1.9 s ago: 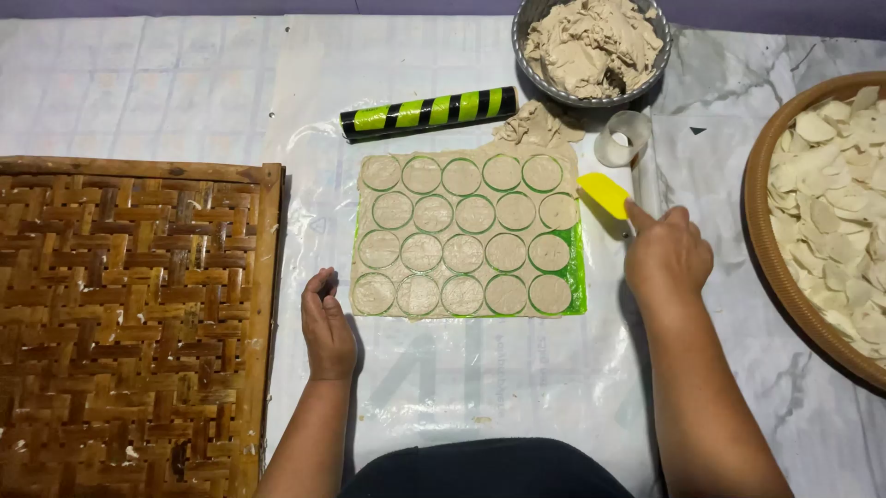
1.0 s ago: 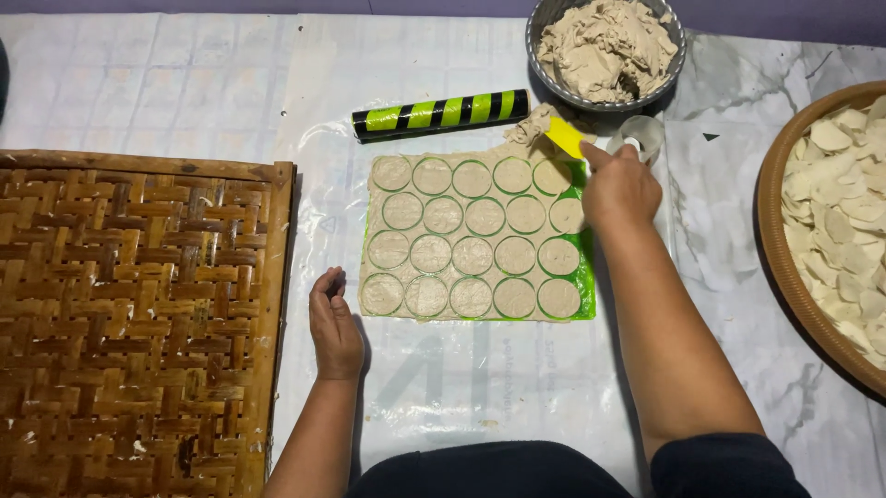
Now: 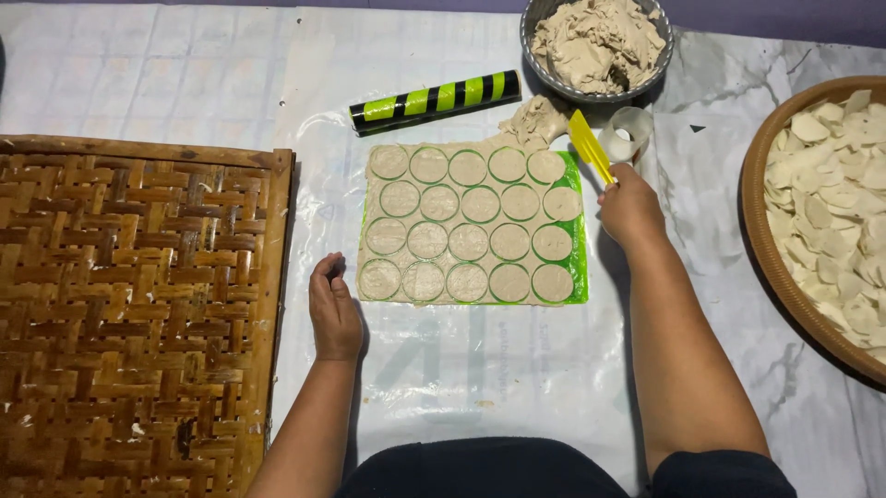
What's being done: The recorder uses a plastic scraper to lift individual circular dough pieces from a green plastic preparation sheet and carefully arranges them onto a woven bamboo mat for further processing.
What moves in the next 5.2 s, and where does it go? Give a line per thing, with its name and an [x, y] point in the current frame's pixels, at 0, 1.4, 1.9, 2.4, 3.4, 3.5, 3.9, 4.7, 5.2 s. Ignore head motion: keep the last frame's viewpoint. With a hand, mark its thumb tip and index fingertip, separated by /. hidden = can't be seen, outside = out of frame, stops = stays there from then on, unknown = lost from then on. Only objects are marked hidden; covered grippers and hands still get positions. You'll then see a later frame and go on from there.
yellow plastic scraper: [592, 152] [612, 290] [590, 274] [580, 273] [583, 257] [580, 249] [488, 277] [458, 297] [476, 297]
round dough disc: [551, 242] [551, 242] [551, 242] [551, 242] [553, 240] [553, 233] [448, 270] [215, 193] [271, 183]
left hand: [336, 277]/[334, 257] [355, 281]/[346, 241] [355, 281]/[350, 244] [340, 276]/[349, 245] [328, 257]/[353, 243] [342, 254]/[364, 239] [395, 235]/[450, 249] [182, 202]/[190, 175] [226, 156]/[240, 146]
right hand: [611, 187]/[607, 177] [612, 313]/[626, 288] [584, 296]/[596, 276] [575, 299]/[588, 278] [580, 282]/[591, 260] [578, 276]/[587, 251] [501, 307]/[496, 266] [468, 323]/[470, 294] [487, 323]/[491, 295]

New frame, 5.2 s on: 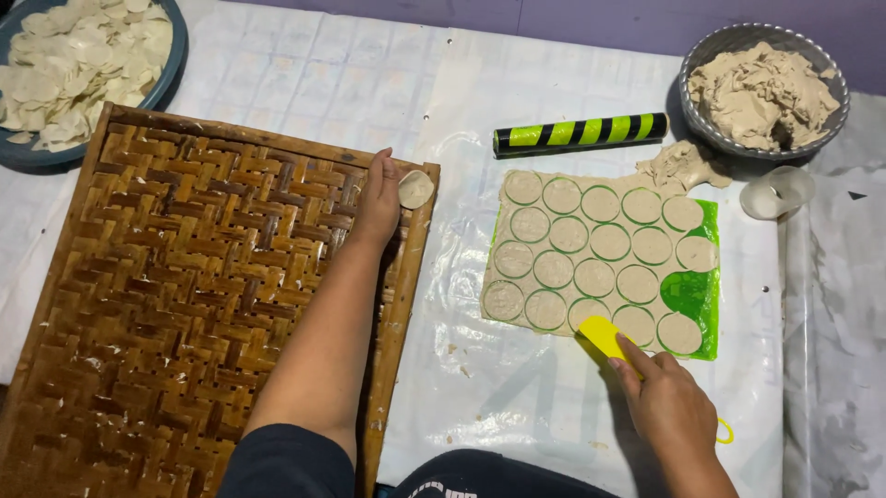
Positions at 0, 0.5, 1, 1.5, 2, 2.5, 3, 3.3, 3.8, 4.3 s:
yellow plastic scraper: [605, 338] [624, 343] [733, 374] [718, 377] [706, 367] [659, 347] [595, 342] [605, 341] [615, 341] [659, 336]
round dough disc: [678, 333] [678, 333] [678, 333] [678, 333] [670, 335] [616, 321] [507, 296] [404, 238] [376, 181] [370, 180]
left hand: [389, 161]/[393, 151] [393, 164]/[375, 144] [521, 318]/[497, 268] [520, 330]/[501, 283] [497, 316]/[491, 278] [518, 287]/[567, 310] [471, 279]/[491, 256] [376, 226]/[383, 198] [345, 162]/[346, 143] [363, 173]/[332, 139]
right hand: [616, 367]/[622, 339] [636, 372]/[639, 346] [733, 401]/[747, 381] [711, 400]/[726, 379] [703, 393]/[718, 370] [666, 376]/[674, 342] [602, 372]/[606, 340] [615, 371]/[618, 340] [624, 371]/[628, 342] [665, 364]/[674, 341]

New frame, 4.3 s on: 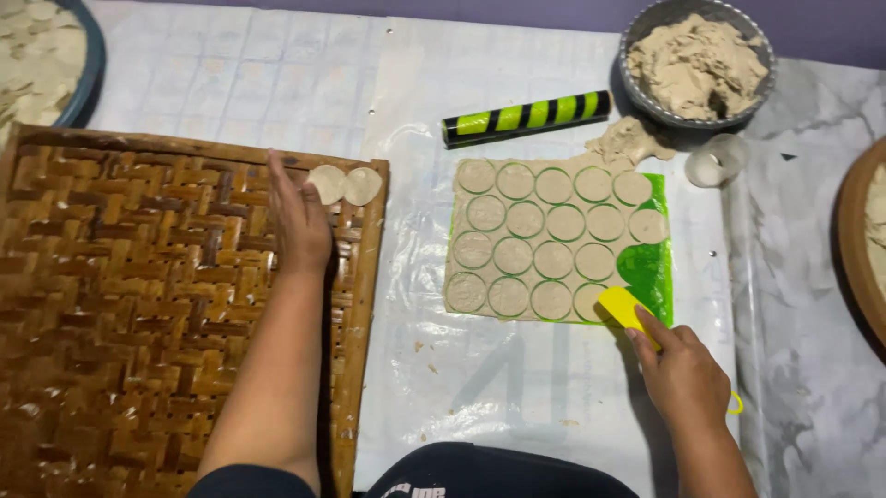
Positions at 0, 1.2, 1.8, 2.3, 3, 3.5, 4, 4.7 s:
yellow plastic scraper: [626, 310] [689, 239] [571, 276] [523, 303] [538, 308] [541, 305] [582, 298] [657, 217]
round dough disc: [647, 225] [653, 224] [519, 271] [417, 269] [282, 193] [279, 180] stops
left hand: [308, 181]/[271, 148] [499, 319]/[490, 277] [465, 254]/[503, 253] [378, 264]/[391, 236] [277, 194]/[252, 155] [270, 192]/[231, 148] [263, 191]/[212, 148] [460, 318]/[456, 276]
right hand: [634, 337]/[641, 313] [683, 264]/[698, 246] [585, 302]/[582, 268] [535, 327]/[534, 299] [550, 333]/[553, 307] [554, 330]/[557, 302] [591, 320]/[598, 299] [652, 235]/[666, 227]

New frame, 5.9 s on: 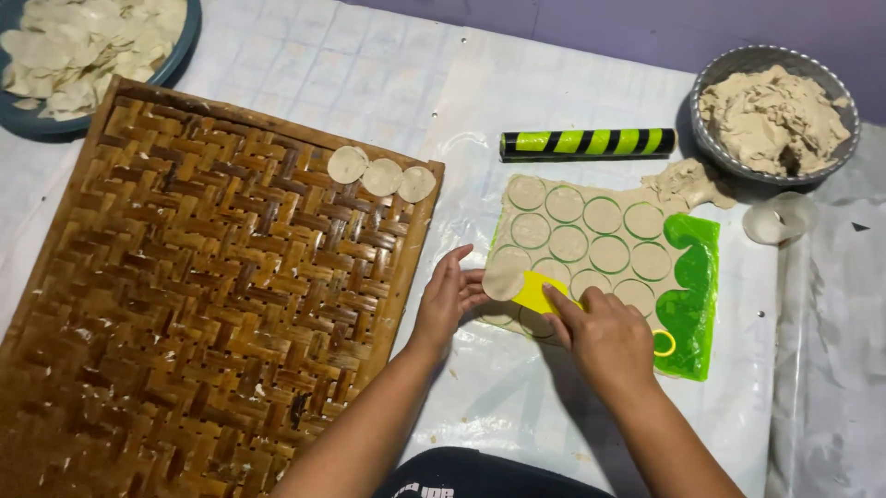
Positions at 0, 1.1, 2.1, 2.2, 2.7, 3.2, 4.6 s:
yellow plastic scraper: [541, 293] [564, 321] [684, 350] [678, 329] [692, 306] [716, 257] [715, 363]
round dough disc: [503, 281] [321, 148] stops
left hand: [448, 261]/[470, 249] [299, 114]/[285, 92] [497, 312]/[482, 268] [496, 313]/[483, 271] [498, 314]/[485, 273] stops
right hand: [548, 318]/[548, 288] [571, 345]/[578, 318] [683, 368]/[698, 350] [688, 354]/[694, 342] [690, 322]/[704, 306] [708, 279]/[723, 261] [722, 392]/[742, 362]

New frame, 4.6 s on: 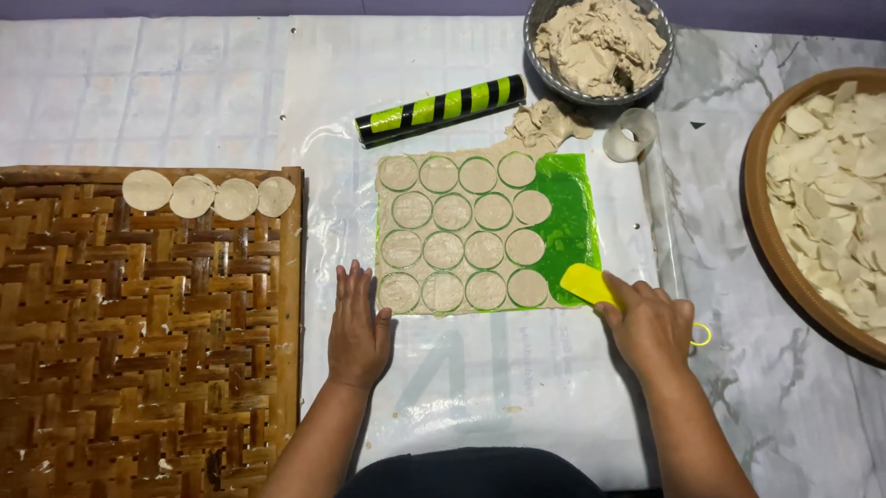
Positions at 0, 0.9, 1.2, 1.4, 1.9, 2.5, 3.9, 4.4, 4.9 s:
yellow plastic scraper: [591, 286] [561, 125] [570, 136] [594, 187] [565, 233] [559, 204] [454, 289] [464, 284] [490, 282]
round dough disc: [532, 208] [532, 208] [532, 208] [532, 208] [532, 208] [528, 199] [135, 229] [95, 194] [92, 192]
left hand: [388, 306]/[367, 272] [390, 308]/[371, 274] [386, 304]/[367, 272] [387, 304]/[368, 273] [384, 306]/[366, 275] [341, 290]/[345, 265] [45, 222]/[54, 193] [2, 184]/[12, 165] [26, 175]/outside
right hand: [602, 309]/[611, 277] [556, 146]/[579, 115] [574, 164]/[581, 126] [593, 207]/[609, 185] [564, 252]/[574, 237] [557, 227]/[565, 205] [464, 313]/[463, 284] [475, 308]/[474, 277] [499, 307]/[500, 276]

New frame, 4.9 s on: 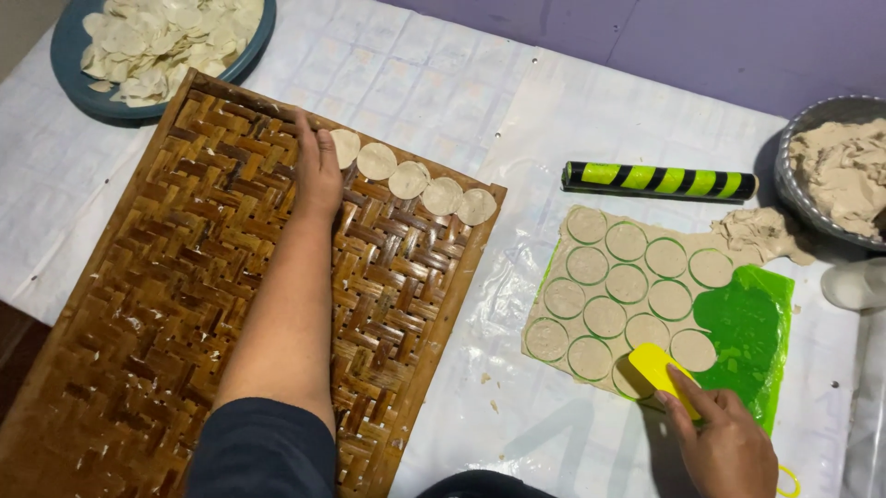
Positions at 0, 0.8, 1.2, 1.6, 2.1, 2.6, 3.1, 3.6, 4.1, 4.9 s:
yellow plastic scraper: [660, 371] [729, 393] [720, 383] [699, 359] [611, 361] [617, 360] [625, 362] [628, 361] [737, 383] [713, 418]
round dough disc: [647, 332] [647, 332] [647, 332] [639, 312] [538, 313] [366, 214] [316, 142] [304, 131] stops
left hand: [320, 124]/[292, 101] [551, 364]/[539, 313] [548, 361]/[538, 314] [520, 316]/[542, 308] [499, 289]/[541, 285] [320, 209]/[332, 185] [258, 114]/[271, 100] [257, 106]/[258, 93] [378, 188]/[356, 149] [545, 358]/[531, 312]
right hand: [663, 400]/[674, 370] [726, 414]/[742, 397] [712, 408]/[727, 395] [697, 390]/[712, 363] [614, 392]/[617, 361] [622, 387]/[628, 358] [632, 390]/[639, 360] [636, 390]/[642, 359] [735, 407]/[753, 389] [713, 446]/[725, 426]

